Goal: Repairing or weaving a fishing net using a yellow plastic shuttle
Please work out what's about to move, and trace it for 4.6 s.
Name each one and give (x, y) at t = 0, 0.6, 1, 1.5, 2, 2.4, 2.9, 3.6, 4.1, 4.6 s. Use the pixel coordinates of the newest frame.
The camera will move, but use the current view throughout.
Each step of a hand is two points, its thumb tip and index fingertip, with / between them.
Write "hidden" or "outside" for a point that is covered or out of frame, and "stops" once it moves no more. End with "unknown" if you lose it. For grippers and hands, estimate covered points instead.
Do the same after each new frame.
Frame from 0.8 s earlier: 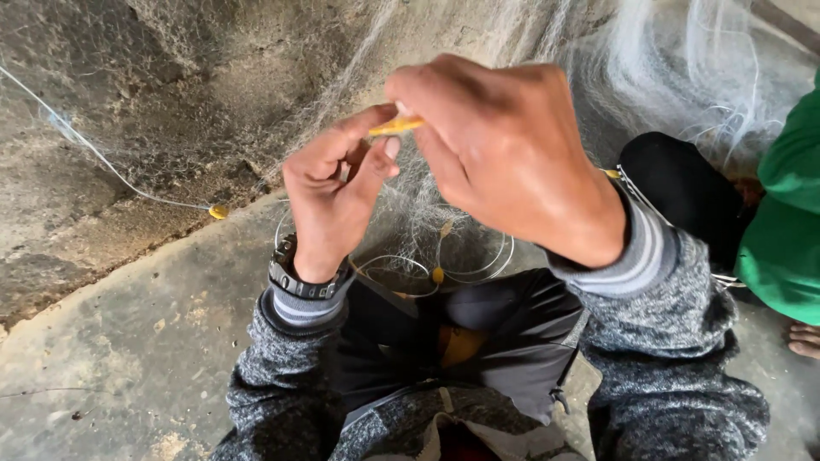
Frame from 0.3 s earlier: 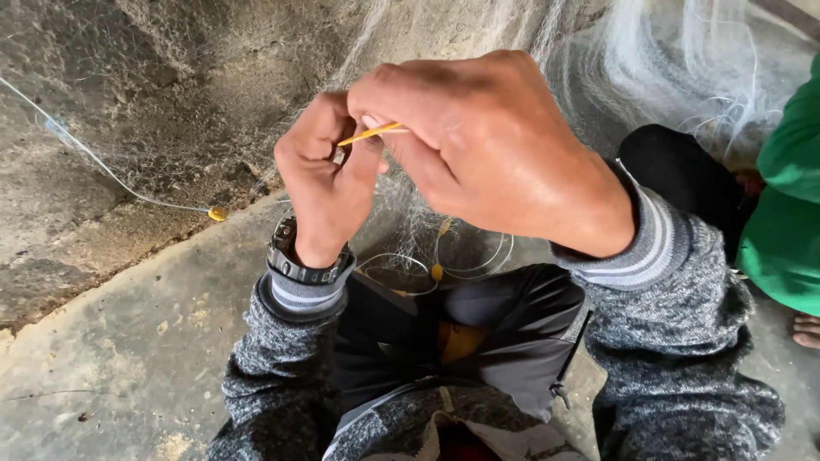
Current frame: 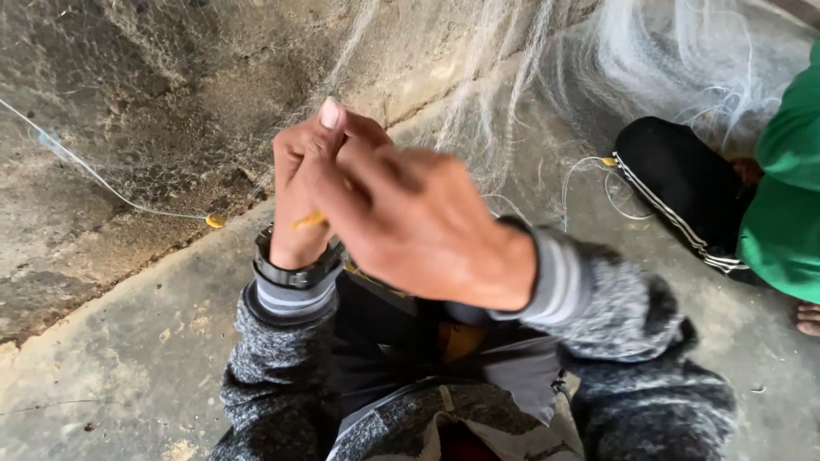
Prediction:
yellow plastic netting shuttle: (315, 219) (536, 158) (444, 130) (430, 131) (429, 132) (423, 147) (416, 146) (402, 169) (430, 147) (434, 138)
fine white fishing net: (461, 128) (418, 187) (414, 190) (417, 190) (416, 193) (411, 198) (399, 206) (396, 221) (410, 196) (414, 197)
left hand: (340, 133)/(357, 171) (356, 130)/(363, 138) (355, 138)/(361, 151) (360, 140)/(369, 149) (364, 148)/(370, 155) (357, 145)/(371, 153) (359, 150)/(371, 155) (365, 147)/(376, 158) (350, 151)/(364, 160) (350, 151)/(364, 160)
right hand: (315, 185)/(328, 175) (519, 150)/(482, 128) (456, 125)/(448, 125) (413, 123)/(400, 121) (411, 122)/(399, 121) (410, 141)/(398, 132) (409, 149)/(397, 126) (417, 172)/(391, 183) (442, 158)/(418, 138) (423, 129)/(399, 131)

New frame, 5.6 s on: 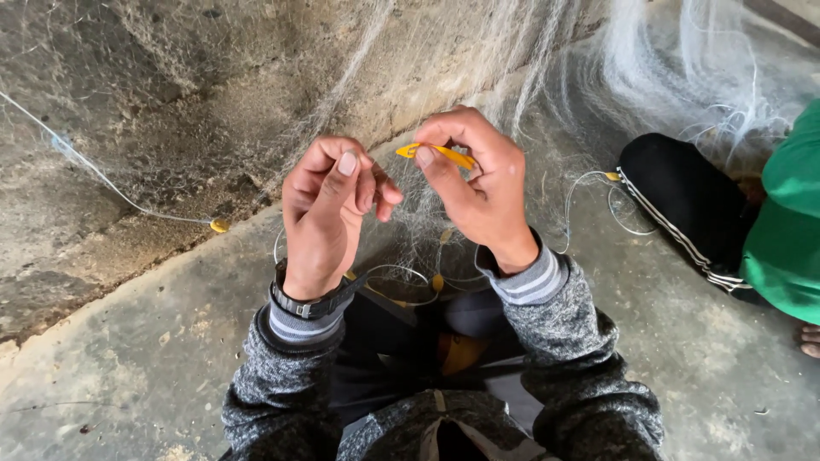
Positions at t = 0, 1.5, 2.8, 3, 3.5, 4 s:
yellow plastic netting shuttle: (437, 152) (440, 151) (435, 154) (431, 156) stops
fine white fishing net: (418, 210) (414, 215) (416, 220) (415, 221) (408, 226) (408, 229)
left hand: (350, 156)/(368, 165) (344, 157)/(362, 166) (348, 156)/(363, 167) (341, 154)/(357, 167) (339, 151)/(354, 163) (332, 158)/(350, 164)
right hand: (423, 147)/(415, 136) (420, 143)/(418, 136) (418, 142)/(422, 129) (417, 147)/(424, 118) (411, 150)/(407, 123) (413, 152)/(411, 124)

